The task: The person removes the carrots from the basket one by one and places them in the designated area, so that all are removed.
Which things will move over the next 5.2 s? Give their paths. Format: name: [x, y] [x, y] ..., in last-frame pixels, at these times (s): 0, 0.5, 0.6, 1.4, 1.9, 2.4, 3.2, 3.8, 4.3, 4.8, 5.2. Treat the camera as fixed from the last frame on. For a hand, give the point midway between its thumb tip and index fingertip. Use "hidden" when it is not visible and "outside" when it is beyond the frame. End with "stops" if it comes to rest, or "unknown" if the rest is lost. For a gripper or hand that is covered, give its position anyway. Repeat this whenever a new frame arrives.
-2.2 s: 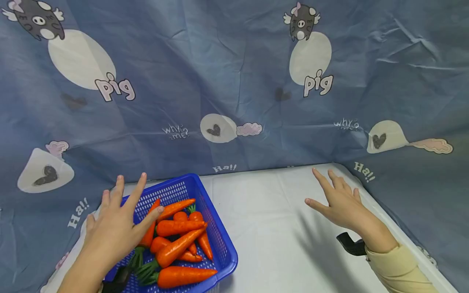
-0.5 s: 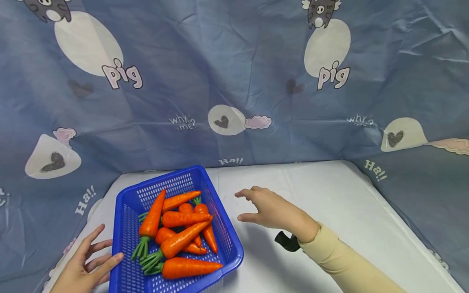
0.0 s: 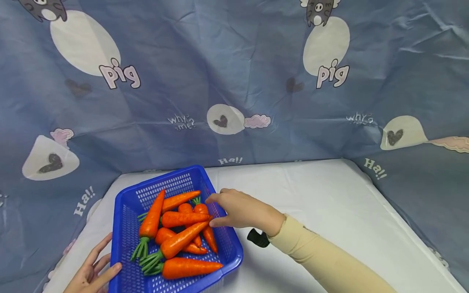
orange toy carrot: [182, 219] [182, 219] [182, 219] [182, 220] [181, 220] [181, 220] [185, 220] [191, 215] [194, 211] [197, 202] [208, 192]
right hand: [204, 214] [185, 213] [182, 212] [178, 219] [178, 219] [178, 220] [185, 218] [189, 212] [193, 208] [196, 200] [207, 191]

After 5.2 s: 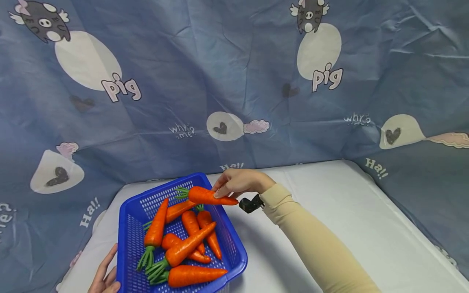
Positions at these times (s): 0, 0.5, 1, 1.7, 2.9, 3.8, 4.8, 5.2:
orange toy carrot: [210, 197] [227, 189] [244, 187] [264, 198] [260, 208] [255, 208] [253, 209] [252, 209]
left hand: [112, 262] [109, 254] [114, 248] stops
right hand: [208, 197] [227, 190] [244, 189] [263, 200] [259, 211] [256, 209] stops

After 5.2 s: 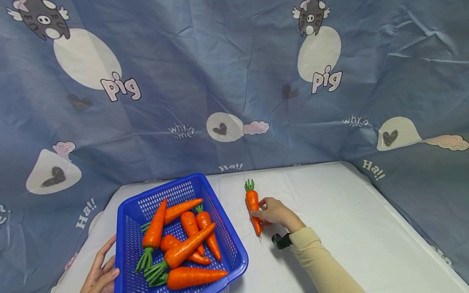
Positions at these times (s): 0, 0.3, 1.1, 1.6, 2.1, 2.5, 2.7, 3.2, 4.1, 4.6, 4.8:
orange toy carrot: [254, 210] [243, 213] stops
right hand: [252, 210] [253, 204] [226, 195] [202, 209] [185, 236] [178, 245] [177, 246] [176, 249] [176, 247] [179, 244] [182, 241]

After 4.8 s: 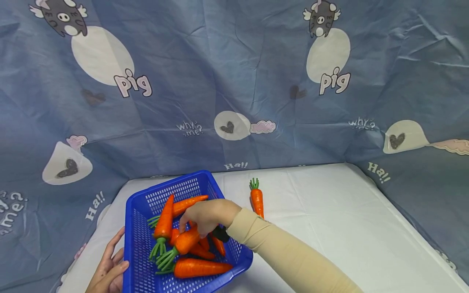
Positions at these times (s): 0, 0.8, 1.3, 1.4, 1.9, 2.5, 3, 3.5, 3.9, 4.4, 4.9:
orange toy carrot: [191, 238] [196, 232] [202, 225] [204, 224] [221, 215] [241, 204] [249, 198] [256, 192] [265, 187] [274, 195] [275, 203]
right hand: [188, 236] [194, 230] [198, 223] [200, 221] [218, 212] [239, 202] [245, 200] [251, 191] [258, 185] [266, 186] [267, 195]

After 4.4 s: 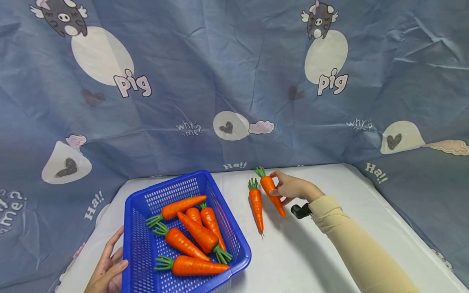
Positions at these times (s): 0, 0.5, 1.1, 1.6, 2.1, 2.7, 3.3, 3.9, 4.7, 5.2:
orange toy carrot: [273, 195] [273, 202] [271, 206] [270, 206] [264, 205] stops
right hand: [264, 186] [266, 195] [263, 197] [263, 196] [265, 190] [261, 184] [241, 181] [220, 181] [193, 188] [183, 193]

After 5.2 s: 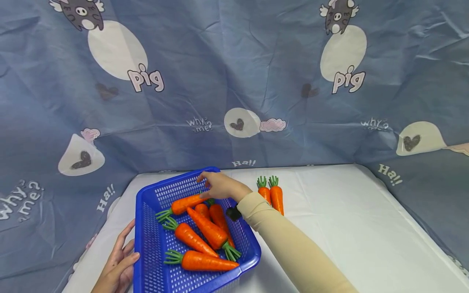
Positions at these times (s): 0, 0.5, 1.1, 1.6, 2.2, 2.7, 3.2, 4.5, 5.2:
orange toy carrot: [189, 203] [189, 203] [188, 203] [189, 203] [190, 205] [189, 201] [189, 198] [203, 187] [221, 183]
right hand: [193, 190] [184, 194] [185, 198] [190, 199] [193, 204] unknown

